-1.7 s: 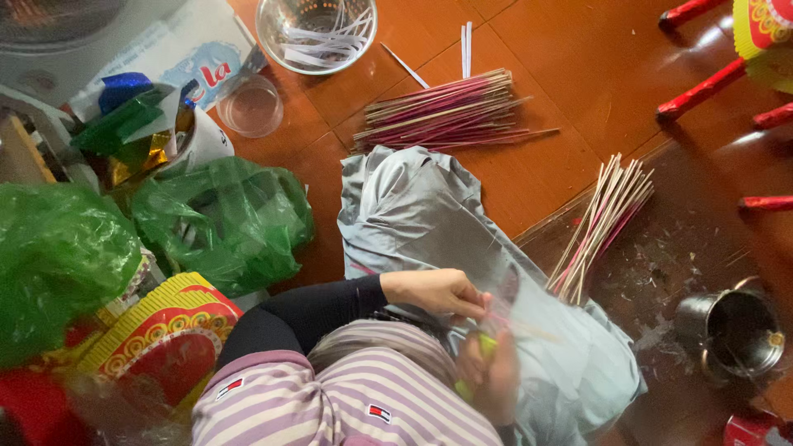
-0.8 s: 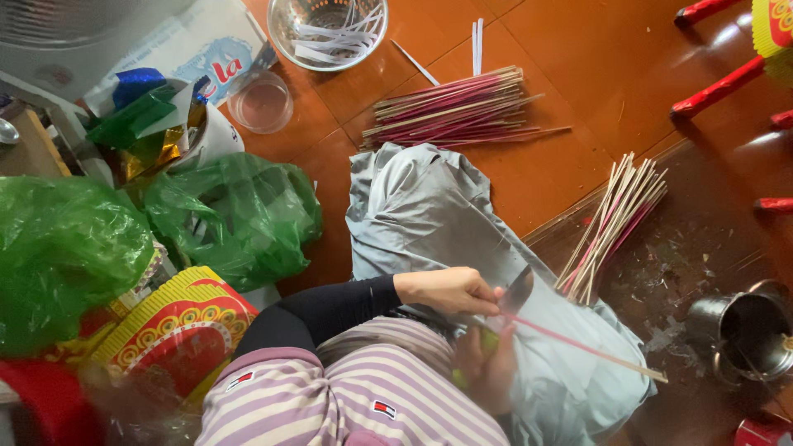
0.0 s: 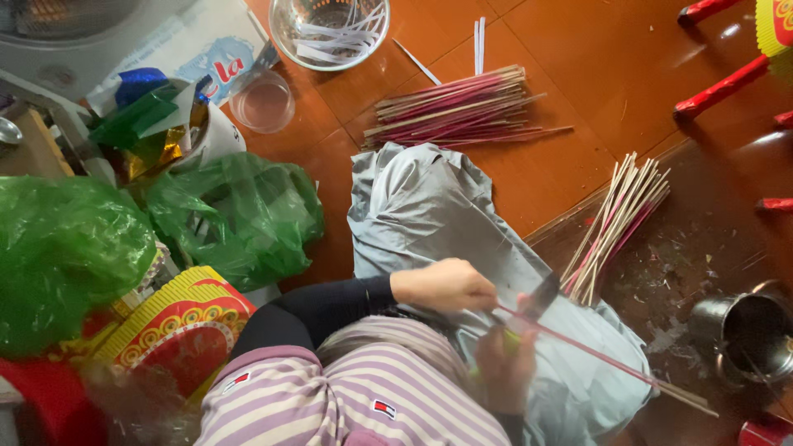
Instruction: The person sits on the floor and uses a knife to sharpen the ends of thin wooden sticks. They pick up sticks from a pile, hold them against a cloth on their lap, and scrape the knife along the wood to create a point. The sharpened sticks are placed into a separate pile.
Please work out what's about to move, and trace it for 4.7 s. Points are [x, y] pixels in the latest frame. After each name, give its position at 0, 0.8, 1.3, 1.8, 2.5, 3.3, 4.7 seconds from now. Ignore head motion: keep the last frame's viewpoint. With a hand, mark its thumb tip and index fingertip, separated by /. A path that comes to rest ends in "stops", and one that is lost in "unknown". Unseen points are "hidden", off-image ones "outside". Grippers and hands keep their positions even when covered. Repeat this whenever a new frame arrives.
knife with yellow-green handle: [517, 330] [495, 312] [466, 337] [472, 330] [597, 289] [624, 284] [552, 271]
thin pink-dyed wooden stick: [589, 351] [616, 350] [626, 308] [627, 198] hidden hidden hidden
thin pink-dyed wooden stick: hidden hidden hidden hidden hidden [551, 200] [502, 242]
left hand: [489, 306]/[488, 307] [486, 301]/[495, 297] [503, 310]/[511, 304] [549, 257]/[558, 249] [511, 149]/[508, 140] [501, 183]/[504, 182] [519, 236]/[530, 236]
right hand: [534, 333]/[508, 313] [510, 313]/[479, 331] [471, 308]/[457, 332] [479, 308]/[466, 311] [590, 281]/[595, 286] [609, 273]/[604, 263] [564, 272]/[542, 248]

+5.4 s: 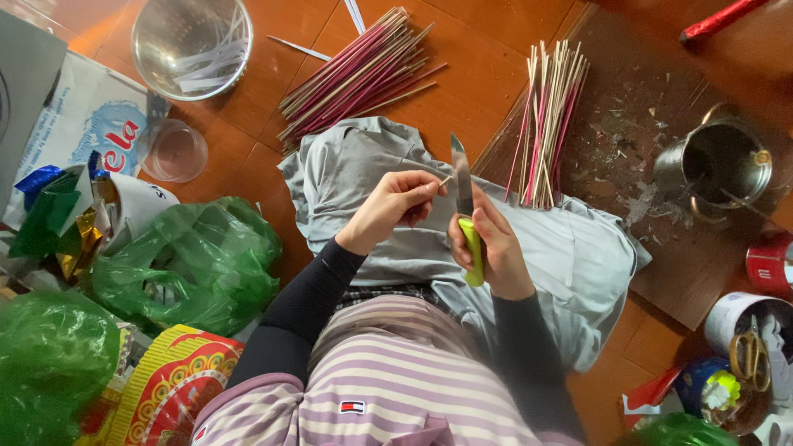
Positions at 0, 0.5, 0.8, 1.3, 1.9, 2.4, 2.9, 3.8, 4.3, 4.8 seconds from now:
knife with yellow-green handle: [466, 213] [469, 206] [472, 210] [468, 215] [465, 221] [469, 228] [468, 229] [462, 224] [478, 216] [467, 231]
thin pink-dyed wooden stick: [419, 201] [422, 204] [418, 198] [411, 200] [387, 210] [378, 204] [378, 205] [362, 206] [386, 212] [417, 214]
left hand: [433, 184]/[443, 195] [439, 186]/[450, 192] [436, 182]/[446, 185] [436, 187]/[444, 189] [438, 197]/[449, 195] [440, 201]/[449, 202] [439, 204]/[448, 205] [438, 216]/[443, 211] [439, 215]/[442, 219] [446, 217]/[445, 226]
right hand: [481, 209]/[461, 178] [480, 203]/[463, 181] [489, 204]/[460, 179] [486, 210]/[456, 189] [480, 217]/[447, 194] [486, 221]/[450, 203] [484, 225]/[451, 206] [478, 218]/[453, 204] [495, 211]/[460, 187] [485, 216]/[452, 189]

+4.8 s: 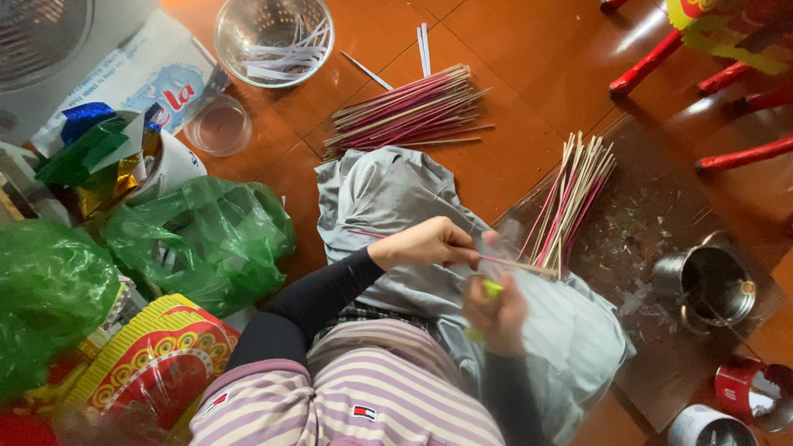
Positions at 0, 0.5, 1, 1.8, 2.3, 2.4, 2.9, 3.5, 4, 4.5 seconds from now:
knife with yellow-green handle: [494, 280] [483, 273] [488, 271] [488, 269] [487, 264] [492, 259] [438, 298] [485, 260] [555, 267] [548, 264]
thin pink-dyed wooden stick: [451, 251] [473, 259] [515, 263] [582, 276] [616, 272] [621, 262] [583, 197] [489, 165] hidden hidden
left hand: [477, 261]/[473, 269] [477, 262]/[474, 268] [474, 259]/[472, 265] [479, 258]/[475, 265] [481, 255]/[475, 254] [481, 240]/[480, 226] [500, 234]/[502, 224] [475, 197]/[475, 196] [446, 147]/[451, 142] [442, 154]/[440, 155]
right hand: [516, 271]/[490, 239] [498, 266]/[472, 241] [510, 263]/[482, 238] [509, 265]/[475, 238] [508, 261]/[482, 233] [512, 256]/[486, 233] [435, 262]/[422, 275] [475, 251]/[470, 247] [556, 268]/[558, 272] [540, 262]/[548, 271]

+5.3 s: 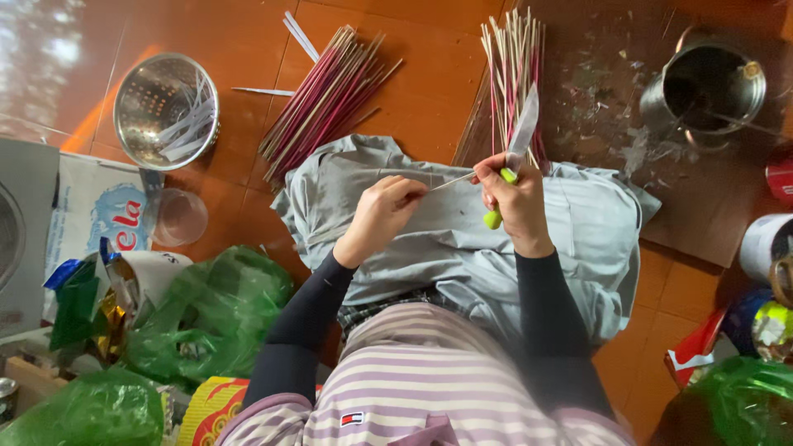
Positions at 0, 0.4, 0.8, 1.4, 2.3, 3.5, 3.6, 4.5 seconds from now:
knife with yellow-green handle: [514, 161] [497, 173] [455, 210] [449, 210] [446, 211] [444, 212] [444, 211] [473, 298]
thin plain wooden stick: [415, 195] [413, 210] [384, 208] [352, 217] [352, 219] [340, 230] [339, 230] [347, 310]
left hand: [419, 201]/[424, 188] [439, 197]/[449, 198] [419, 193]/[425, 192] [413, 195]/[415, 189] [415, 193]/[414, 191] [418, 204]/[409, 205] [418, 204]/[409, 204] [431, 304]/[439, 310]
right hand: [480, 167]/[480, 172] [471, 176]/[456, 174] [470, 202]/[437, 184] [466, 196]/[429, 192] [458, 203]/[429, 193] [456, 201]/[430, 190] [454, 200]/[430, 188] [482, 283]/[460, 269]

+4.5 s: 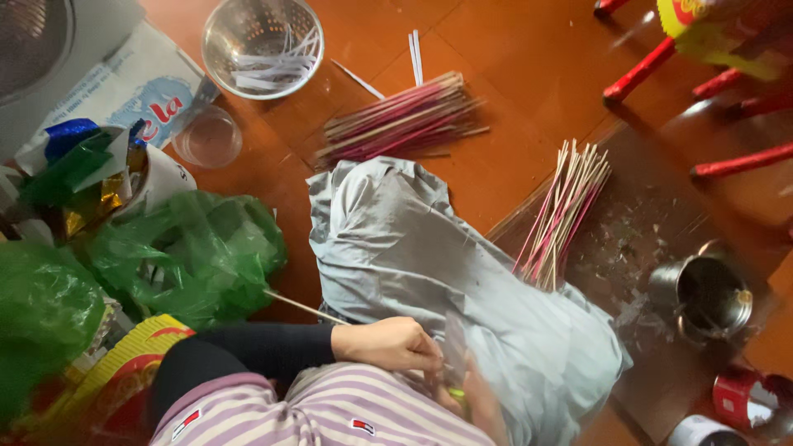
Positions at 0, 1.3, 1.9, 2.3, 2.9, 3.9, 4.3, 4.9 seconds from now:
knife with yellow-green handle: [456, 378] [467, 353] [489, 348] [480, 345] [496, 342] [474, 337] [448, 345] [437, 349]
thin plain wooden stick: [353, 328] [401, 322] [451, 324] [475, 328] [522, 333] [614, 335] [579, 288] [587, 282]
left hand: [433, 367]/[432, 376] [452, 343]/[449, 343] [455, 324]/[448, 328] [450, 324]/[451, 329] [456, 316]/[451, 326] [469, 313]/[461, 323] [479, 304]/[486, 275] [500, 302]/[503, 294]
right hand: [475, 370]/[455, 344] [481, 349]/[456, 323] [508, 345]/[488, 324] [498, 343]/[473, 339] [516, 339]/[488, 311] [495, 328]/[473, 346] [460, 313]/[446, 342] [449, 313]/[428, 322]

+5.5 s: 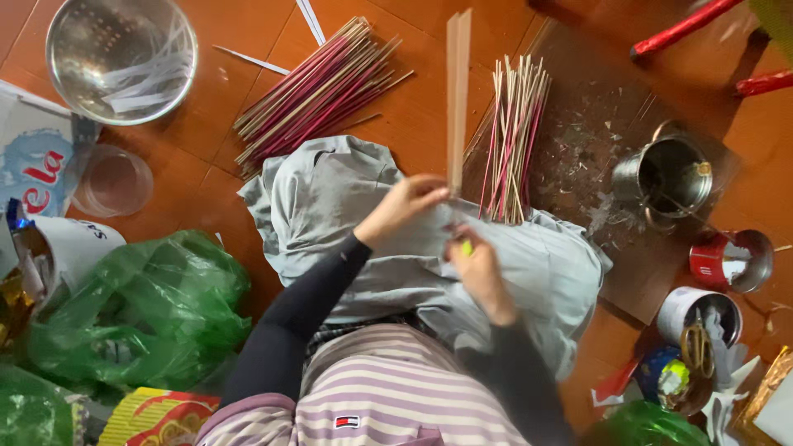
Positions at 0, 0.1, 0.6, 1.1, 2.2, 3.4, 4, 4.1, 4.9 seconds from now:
knife with yellow-green handle: [463, 244] [500, 218] [517, 191] [510, 204] [493, 230] [468, 212] [532, 265] [541, 270] [516, 294]
thin plain wooden stick: [457, 118] [514, 99] hidden hidden hidden hidden hidden hidden hidden
thin reddish wooden stick: hidden hidden hidden [353, 144] hidden [177, 201] stops
thin pink-dyed wooden stick: hidden hidden hidden hidden hidden [368, 109] [440, 272] [442, 280] [375, 309]
left hand: [442, 195]/[442, 193] [420, 167]/[420, 155] [356, 128]/[356, 118] [401, 136]/[408, 126] [298, 166]/[302, 161] [330, 130]/[337, 118] [372, 295]/[375, 286] [377, 302]/[383, 290] [443, 303]/[454, 288]
right hand: [450, 240]/[445, 235] [488, 215]/[485, 207] [515, 198]/[523, 194] [496, 209]/[513, 183] [509, 224]/[483, 200] [458, 203]/[445, 197] [508, 255]/[509, 254] [518, 260]/[518, 258] [484, 293]/[480, 289]

